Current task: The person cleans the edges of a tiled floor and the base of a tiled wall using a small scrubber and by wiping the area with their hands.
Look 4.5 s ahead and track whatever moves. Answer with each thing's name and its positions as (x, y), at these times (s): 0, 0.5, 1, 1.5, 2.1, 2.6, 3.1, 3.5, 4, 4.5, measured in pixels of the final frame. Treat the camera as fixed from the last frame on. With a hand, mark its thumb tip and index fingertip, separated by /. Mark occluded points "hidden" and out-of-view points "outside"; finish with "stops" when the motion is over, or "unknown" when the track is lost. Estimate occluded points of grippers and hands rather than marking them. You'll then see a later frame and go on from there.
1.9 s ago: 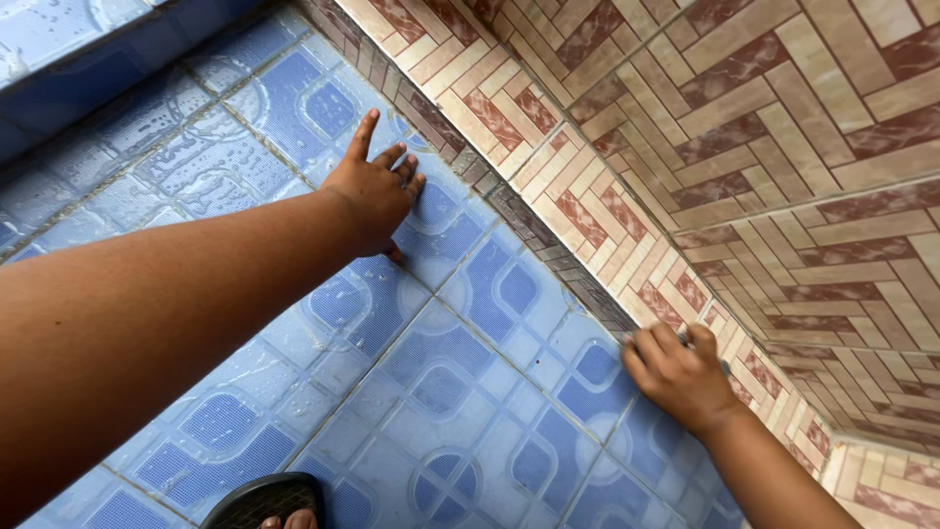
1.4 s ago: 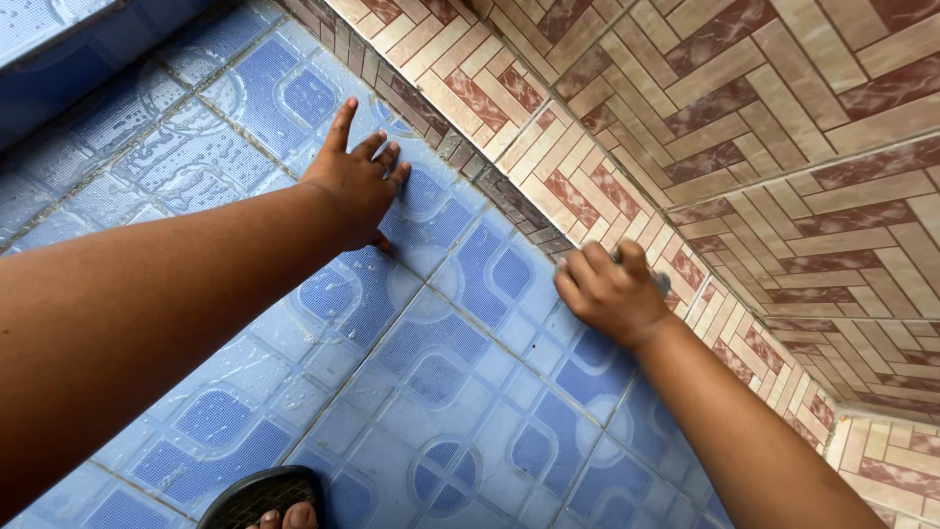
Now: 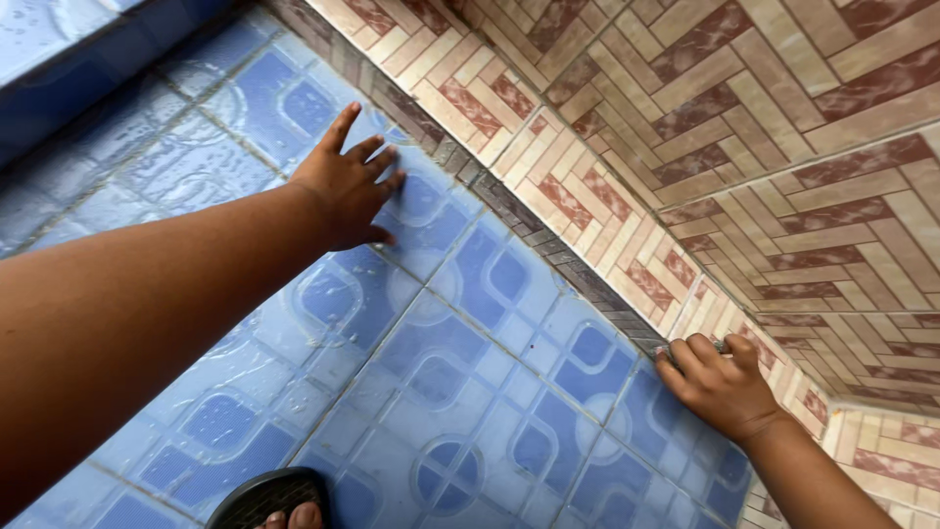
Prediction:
grey steel wool scrubber: (702, 350) (634, 265) (555, 195) (545, 207) (562, 200) (585, 293) (515, 236) (617, 327) (667, 371) (640, 354)
left hand: (386, 243)/(402, 173) (371, 255)/(406, 171) (360, 266)/(397, 166) (355, 265)/(393, 167) (359, 265)/(398, 164) (358, 270)/(403, 168) (359, 271)/(406, 171) (361, 270)/(404, 170) (356, 267)/(409, 161) (367, 258)/(424, 190)
right hand: (676, 365)/(666, 360) (590, 275)/(587, 272) (509, 212)/(510, 215) (503, 223)/(505, 226) (492, 206)/(495, 208) (585, 337)/(564, 294) (466, 265)/(475, 227) (597, 341)/(617, 313) (648, 353)/(691, 390) (633, 367)/(669, 376)

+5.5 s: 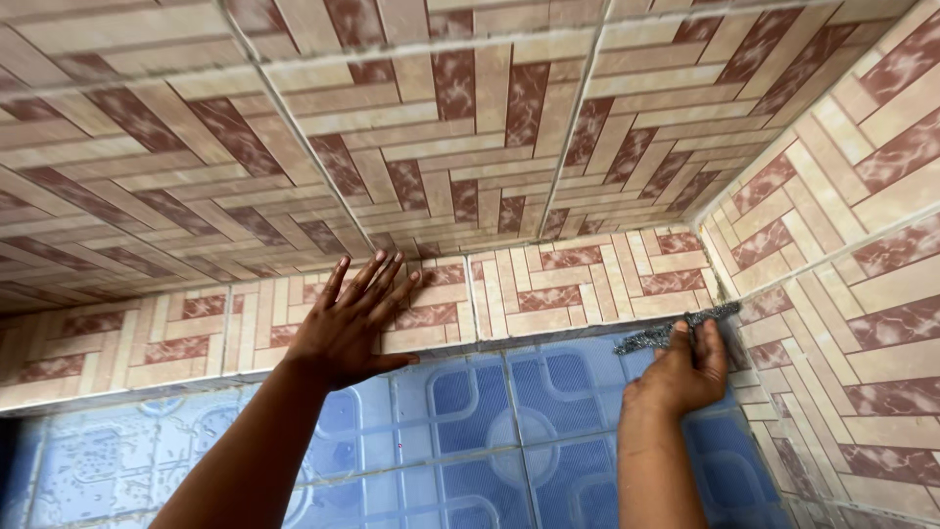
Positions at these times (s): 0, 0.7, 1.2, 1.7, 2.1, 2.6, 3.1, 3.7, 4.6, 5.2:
grey steel wool scrubber: (673, 329) (617, 337) (652, 330) (702, 327) (697, 332) (677, 328) (618, 347) (491, 386) (467, 363) (505, 356)
left hand: (420, 359)/(413, 268) (425, 354)/(409, 263) (420, 351)/(414, 267) (416, 330)/(403, 258) (419, 347)/(402, 259) stops
right hand: (674, 325)/(701, 317) (625, 331)/(642, 328) (670, 320)/(683, 317) (728, 322)/(738, 321) (720, 323)/(731, 323) (690, 320)/(699, 320) (642, 329)/(651, 328) (514, 368)/(517, 353) (452, 396)/(449, 369) (532, 390)/(506, 361)

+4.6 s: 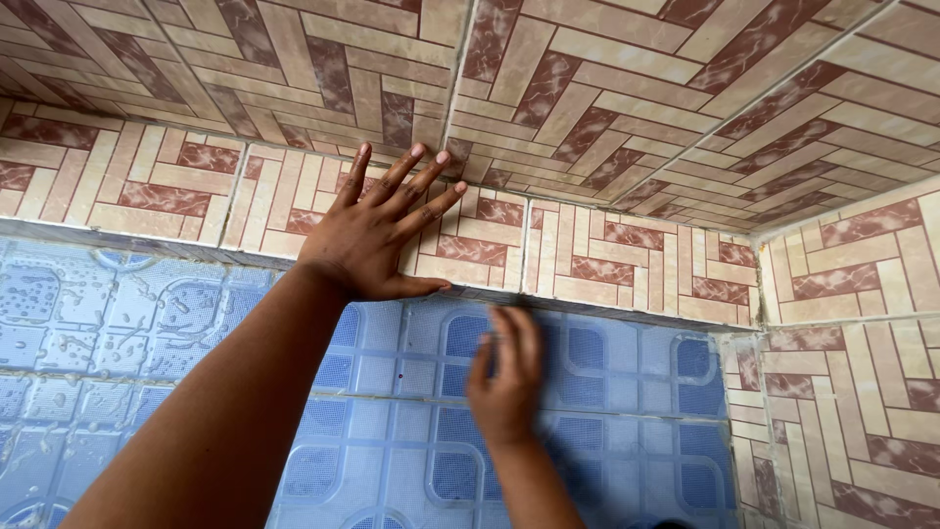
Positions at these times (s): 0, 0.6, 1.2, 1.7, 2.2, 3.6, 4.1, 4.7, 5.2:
grey steel wool scrubber: (514, 304) (541, 307) (576, 315) (462, 300) (436, 307) hidden (363, 288) (228, 333) (184, 333)
left hand: (452, 288)/(461, 181) (450, 287)/(458, 183) (443, 285)/(450, 189) (440, 278)/(442, 190) (435, 282)/(443, 201) (410, 265)/(402, 195) (234, 407)/(196, 347) (190, 420)/(116, 371) (165, 438)/(65, 399)
right hand: (488, 332)/(492, 304) (558, 349)/(541, 313) (557, 336)/(572, 314) (493, 344)/(464, 311) (438, 371)/(428, 321) (321, 390)/(337, 320) (343, 355)/(362, 280) (241, 416)/(229, 327) (193, 416)/(153, 342)

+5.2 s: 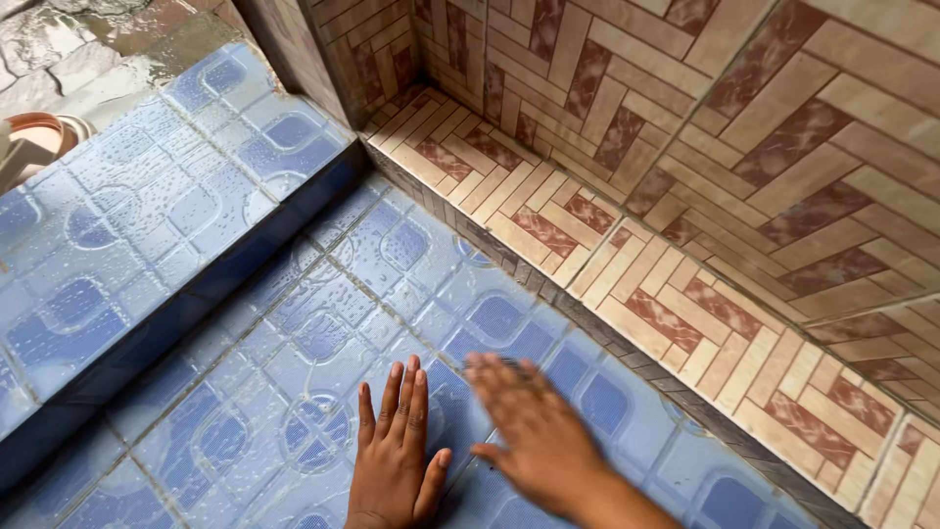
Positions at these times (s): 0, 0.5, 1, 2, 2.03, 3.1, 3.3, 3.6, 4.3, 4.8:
grey steel wool scrubber: (502, 366) (458, 367) (465, 331) hidden hidden (280, 346) hidden hidden hidden hidden
left hand: (449, 442)/(416, 368) (428, 414)/(384, 346) (430, 410)/(388, 342) (236, 448)/(197, 383) (235, 447)/(196, 383) (228, 420)/(177, 369) (225, 419)/(170, 371) (220, 417)/(161, 371) (215, 418)/(165, 370) (230, 408)/(166, 362)
right hand: (471, 436)/(480, 359) (433, 429)/(431, 363) (428, 389)/(441, 325) (437, 382)/(462, 318) (437, 367)/(466, 307) (238, 408)/(253, 336) (375, 356)/(400, 297) (363, 277)/(400, 231) (362, 221)/(399, 183) (214, 349)/(228, 285)

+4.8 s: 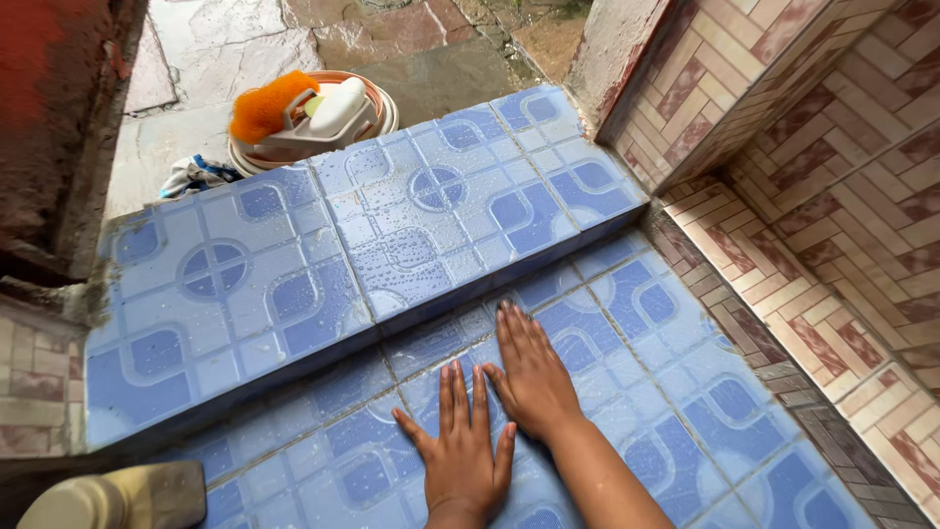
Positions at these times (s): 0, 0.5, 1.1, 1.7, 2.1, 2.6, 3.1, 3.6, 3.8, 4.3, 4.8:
grey steel wool scrubber: hidden (745, 466) (544, 506) (451, 460) hidden hidden hidden hidden hidden hidden (773, 525)
left hand: (510, 423)/(472, 371) (506, 519)/(560, 480) outside/(374, 410) outside/(371, 405) outside/(362, 404) outside/(342, 400) outside/(342, 408) outside/(355, 386) outside/(355, 386) outside/(513, 457) (440, 466)/(469, 431)
right hand: (486, 364)/(504, 312) (683, 495)/(746, 458) outside/(505, 495) outside/(427, 451) (481, 376)/(526, 330) (464, 382)/(487, 323) (449, 366)/(477, 315) (489, 399)/(523, 343) (665, 427)/(710, 393) (497, 505)/(552, 450) outside/(753, 498)

